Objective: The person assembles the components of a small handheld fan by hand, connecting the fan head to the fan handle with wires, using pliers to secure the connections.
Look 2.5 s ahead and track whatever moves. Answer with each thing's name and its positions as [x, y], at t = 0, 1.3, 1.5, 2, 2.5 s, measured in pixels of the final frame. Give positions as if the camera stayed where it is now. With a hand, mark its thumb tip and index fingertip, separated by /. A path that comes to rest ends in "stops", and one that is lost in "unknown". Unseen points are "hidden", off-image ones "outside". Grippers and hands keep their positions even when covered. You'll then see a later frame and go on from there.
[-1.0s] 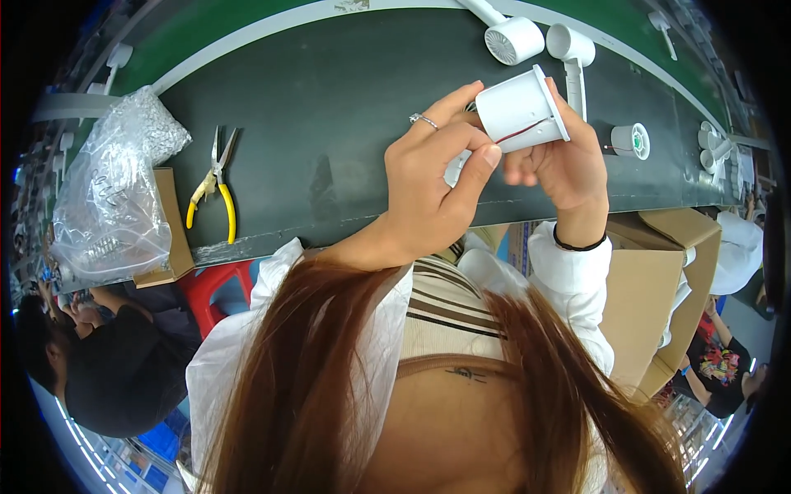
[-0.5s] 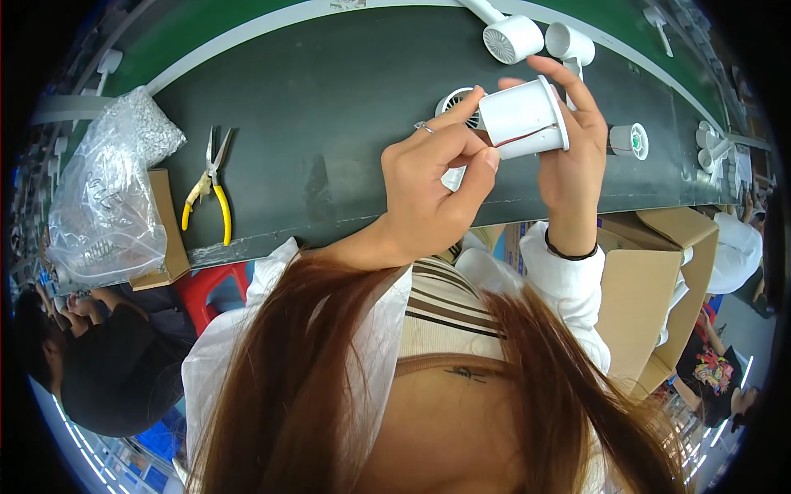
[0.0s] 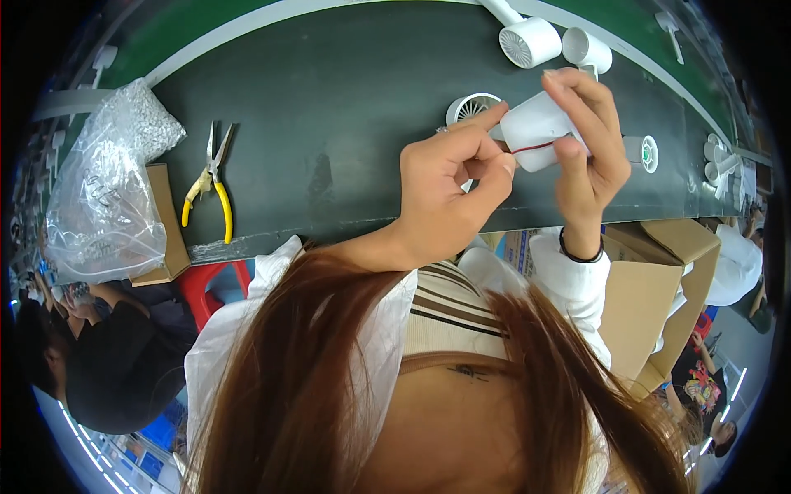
white cylindrical fan motor housing with wires: [541, 128] [524, 101] [521, 107] [512, 134] [524, 158]
white fan shell with grille and handle: [471, 128] [474, 135] [473, 135] [473, 158] [482, 148]
left hand: [510, 163]/[506, 165] [457, 189]/[447, 124] [443, 174]/[460, 124] [436, 190]/[458, 164] [445, 189]/[467, 140]
right hand: [550, 138]/[546, 80] [519, 133]/[513, 126] [522, 135]/[510, 130] [522, 157]/[485, 120] [503, 166]/[511, 110]

